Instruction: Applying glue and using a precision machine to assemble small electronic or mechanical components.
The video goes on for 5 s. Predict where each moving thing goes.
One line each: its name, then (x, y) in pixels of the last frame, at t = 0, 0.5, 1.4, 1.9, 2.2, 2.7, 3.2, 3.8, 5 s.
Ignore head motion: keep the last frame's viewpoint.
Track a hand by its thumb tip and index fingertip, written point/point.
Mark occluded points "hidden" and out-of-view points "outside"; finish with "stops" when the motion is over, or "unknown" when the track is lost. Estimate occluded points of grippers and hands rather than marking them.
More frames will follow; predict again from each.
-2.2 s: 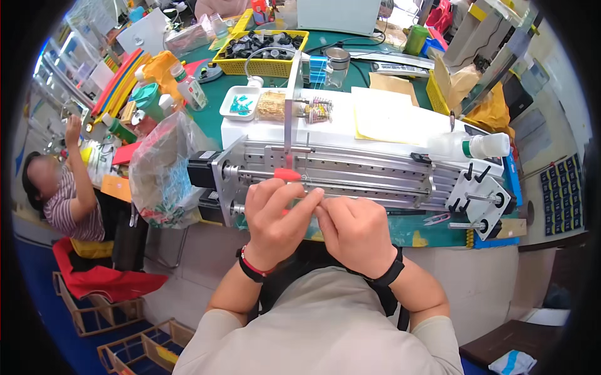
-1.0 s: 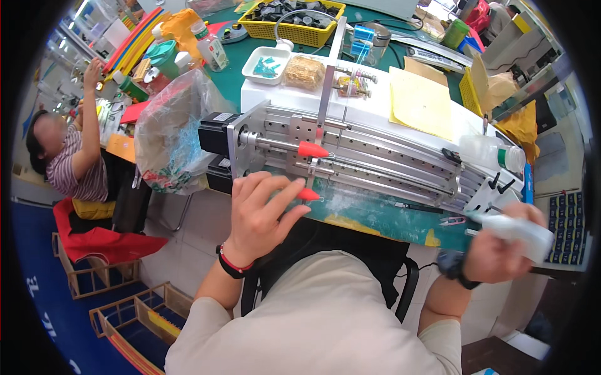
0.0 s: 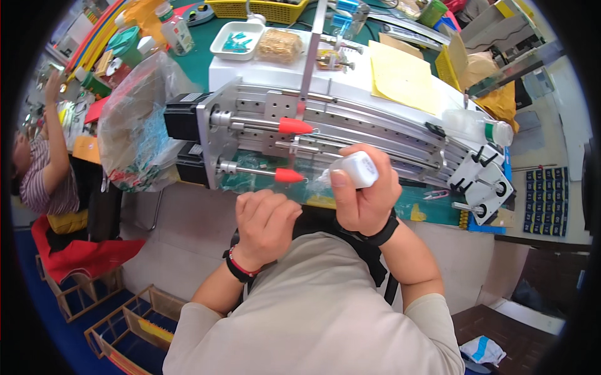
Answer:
white glue bottle: (354, 170) (354, 172) (517, 138) stops
black craft knife: (416, 186) (416, 186) (416, 186) (377, 188) (370, 210) (365, 219) (339, 230) (390, 231) (391, 184)
left hand: (297, 209)/(295, 207) (296, 208)/(292, 204) (309, 195)/(312, 191) (285, 178)/(311, 171) (292, 179)/(310, 171) (296, 178)/(306, 172) (295, 177)/(306, 171) (277, 174)/(287, 154) (325, 222)/(328, 213)
right hand: (324, 172)/(346, 147) (327, 176)/(348, 152) (447, 207)/(458, 209) (381, 195)/(383, 189) (376, 224)/(370, 221) (333, 210)/(341, 190) (314, 217)/(317, 203) (361, 226)/(357, 213) (468, 206)/(463, 212)

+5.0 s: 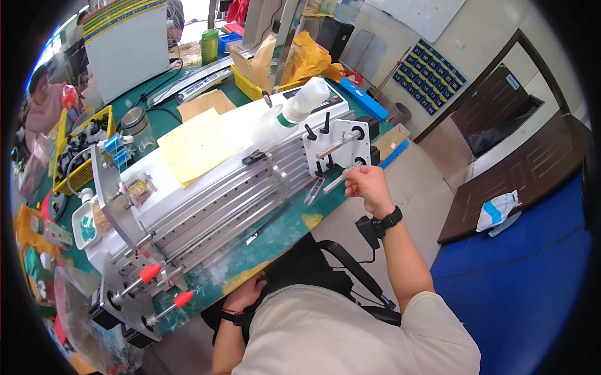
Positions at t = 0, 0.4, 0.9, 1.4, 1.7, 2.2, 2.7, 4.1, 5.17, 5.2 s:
left hand: (266, 282)/(262, 273) (264, 282)/(260, 272) (270, 286)/(269, 277) (237, 290)/(231, 250) (243, 313)/(237, 299) (364, 242)/(363, 239) (357, 204)/(360, 187) (353, 204)/(360, 176) (371, 254)/(368, 249) (372, 253)/(368, 249)
right hand: (345, 170)/(347, 179) (346, 166)/(347, 175) (330, 195)/(327, 198) (302, 219)/(301, 227) (261, 279)/(261, 275) (365, 245)/(369, 241) (373, 177)/(375, 177) (372, 192)/(375, 189) (385, 264)/(386, 263) (379, 257)/(381, 256)

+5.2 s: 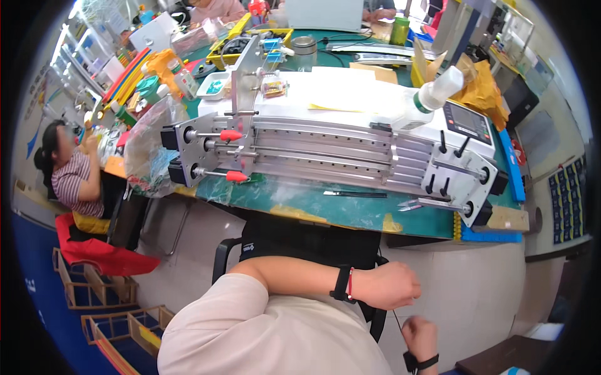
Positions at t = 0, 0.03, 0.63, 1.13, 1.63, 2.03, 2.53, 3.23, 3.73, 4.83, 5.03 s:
left hand: (405, 305)/(407, 298) (406, 305)/(407, 298) (403, 250)/(408, 244) (406, 244)/(415, 235) (378, 239)/(381, 258) (267, 246)/(257, 235) (261, 219)/(246, 220) (253, 183)/(246, 169) (245, 182)/(241, 166) (273, 178)/(273, 172) (261, 198)/(258, 194)
right hand: (404, 330)/(406, 330) (408, 318)/(409, 319) (426, 245)/(425, 247) (452, 213)/(447, 218) (500, 313)/(499, 311) (442, 241)/(436, 244) (422, 210)/(418, 215) (294, 194)/(299, 182) (273, 186)/(271, 190) (295, 166)/(305, 173) (290, 177)/(292, 174)

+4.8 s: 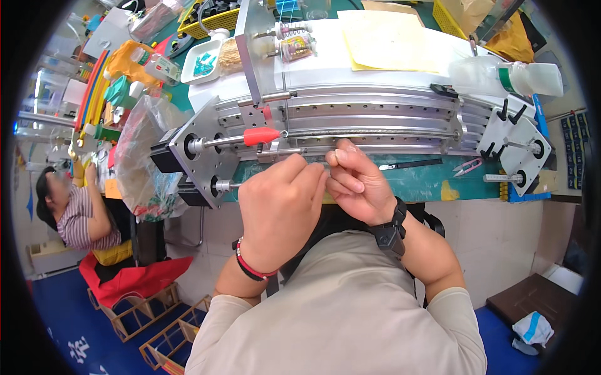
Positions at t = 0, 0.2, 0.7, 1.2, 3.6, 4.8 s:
white glue bottle: (537, 79) (537, 79) (537, 79) (537, 79) (562, 179) (330, 76)
left hand: (319, 176)/(317, 170) (308, 203)/(305, 201) (284, 186)/(281, 186) outside outside (302, 176)/(295, 175)
right hand: (342, 153)/(355, 159) (334, 165)/(335, 159) (370, 158)/(361, 185) (422, 201)/(422, 212) (582, 178)/(572, 137) (306, 97)/(321, 62)

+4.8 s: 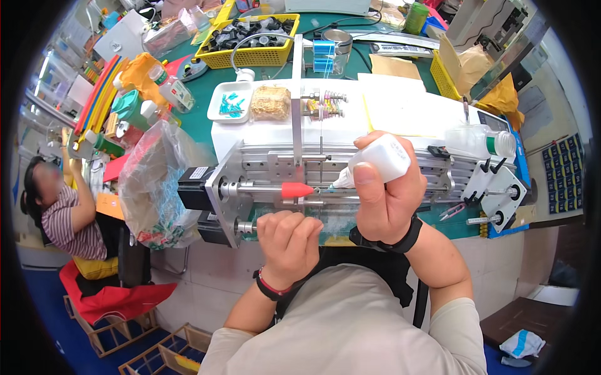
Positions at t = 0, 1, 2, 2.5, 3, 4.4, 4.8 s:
white glue bottle: (377, 160) (366, 220) (512, 219) (518, 148) stops
black craft knife: (410, 216) (410, 216) (410, 216) (410, 216) (388, 211) (412, 269) (420, 256)
left hand: (318, 224)/(314, 223) (291, 238)/(289, 237) (318, 256)/(319, 254) (311, 253)/(312, 252) (324, 235)/(329, 232) (209, 244)/(209, 222) (299, 223)/(323, 210)
right hand: (348, 168)/(362, 139) (342, 226)/(353, 201) (504, 223)/(514, 192) (501, 186)/(515, 179) (398, 229)/(398, 222) (391, 265)/(393, 254) (406, 255)/(403, 238)

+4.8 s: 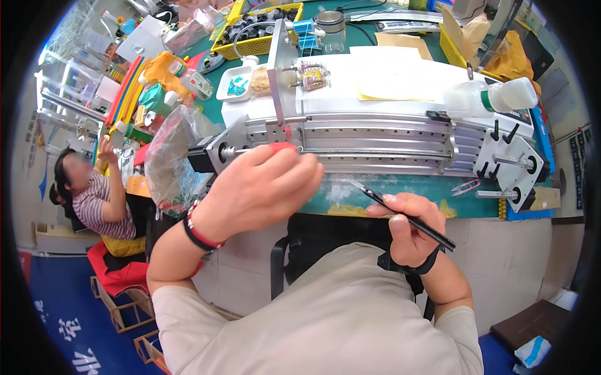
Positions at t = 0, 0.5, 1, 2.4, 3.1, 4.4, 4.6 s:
black craft knife: (407, 217) (370, 184) (366, 183) (414, 190) stops
left hand: (289, 182)/(308, 168) (286, 166)/(304, 154) (290, 161)/(304, 152) (213, 200)/(206, 183) (369, 227)/(375, 221) (353, 265)/(357, 250) (424, 258)/(429, 248)
right hand: (391, 216)/(388, 197) (343, 179)/(342, 161) (333, 179)/(337, 162) (508, 177)/(503, 198) (500, 187)/(498, 198) (391, 244)/(393, 245) (431, 259)/(439, 260)

